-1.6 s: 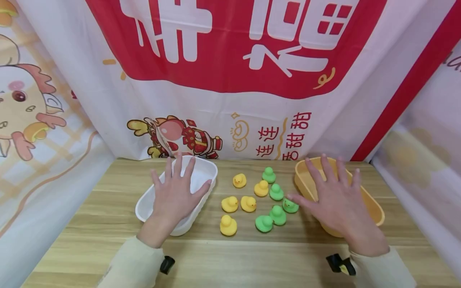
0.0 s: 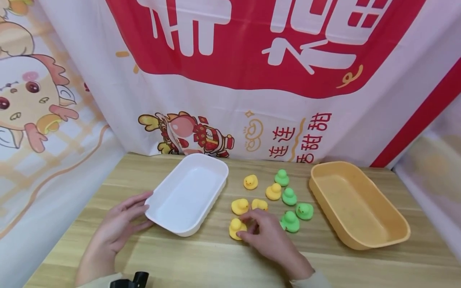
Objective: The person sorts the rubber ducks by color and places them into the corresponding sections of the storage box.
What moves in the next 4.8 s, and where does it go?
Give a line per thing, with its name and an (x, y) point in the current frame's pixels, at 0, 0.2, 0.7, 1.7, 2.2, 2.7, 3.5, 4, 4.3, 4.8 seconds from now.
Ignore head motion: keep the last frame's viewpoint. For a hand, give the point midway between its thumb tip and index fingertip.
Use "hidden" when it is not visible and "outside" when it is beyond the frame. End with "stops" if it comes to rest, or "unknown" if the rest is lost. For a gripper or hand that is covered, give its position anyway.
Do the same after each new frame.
yellow rubber duck: (237, 229) (237, 229) (235, 230) (230, 194) (222, 193) (195, 197) (165, 205) (162, 205) (163, 208) (163, 210)
right hand: (233, 227) (232, 226) (229, 228) (227, 194) (219, 192) (190, 197) (161, 204) (158, 204) (159, 206) (160, 210)

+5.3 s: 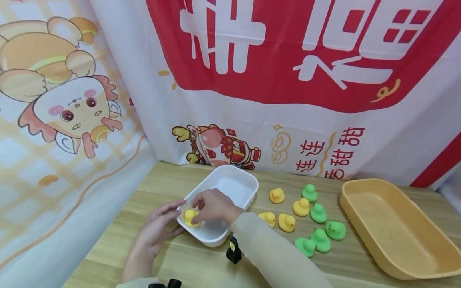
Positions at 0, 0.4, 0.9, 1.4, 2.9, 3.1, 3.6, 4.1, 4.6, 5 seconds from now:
right hand: (189, 213) (209, 196) (238, 191) (257, 206) (270, 215) (270, 215) (273, 213) (274, 211) (277, 210) (280, 209)

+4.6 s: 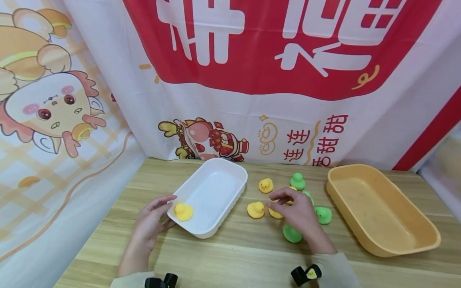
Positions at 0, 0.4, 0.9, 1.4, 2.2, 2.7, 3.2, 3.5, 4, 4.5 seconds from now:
yellow rubber duck: (276, 210) (276, 210) (276, 210) (276, 210) (276, 207) (276, 208) (274, 203) (273, 200) stops

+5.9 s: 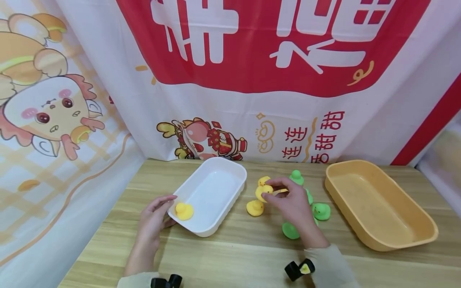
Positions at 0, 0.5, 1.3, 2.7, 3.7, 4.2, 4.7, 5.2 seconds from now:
yellow rubber duck: (264, 193) (221, 192) (200, 220) stops
yellow rubber duck: (255, 208) (255, 208) (255, 208) (255, 208) (255, 207) (252, 212) (250, 210) (254, 197)
right hand: (261, 187) (216, 189) (195, 217) (253, 197) (250, 205) (249, 209) (248, 208) (252, 195)

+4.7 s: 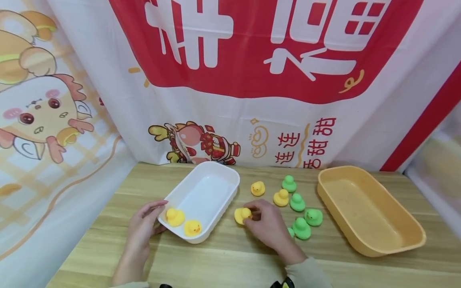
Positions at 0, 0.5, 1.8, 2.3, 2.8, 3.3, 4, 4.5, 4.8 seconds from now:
yellow rubber duck: (243, 215) (246, 202) (231, 201) (202, 200) (189, 199) (188, 204) stops
right hand: (241, 213) (245, 200) (229, 199) (197, 198) (185, 196) (185, 202) stops

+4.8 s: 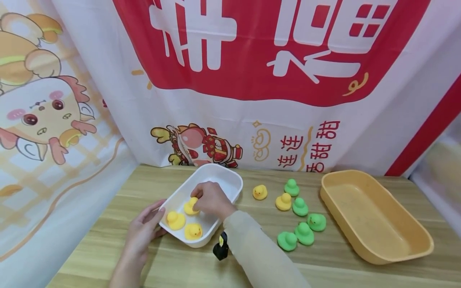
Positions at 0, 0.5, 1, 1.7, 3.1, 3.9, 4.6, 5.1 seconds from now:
right hand: (188, 203) (188, 204) (188, 204) (187, 208) (233, 178) (278, 193) (282, 196) (280, 198)

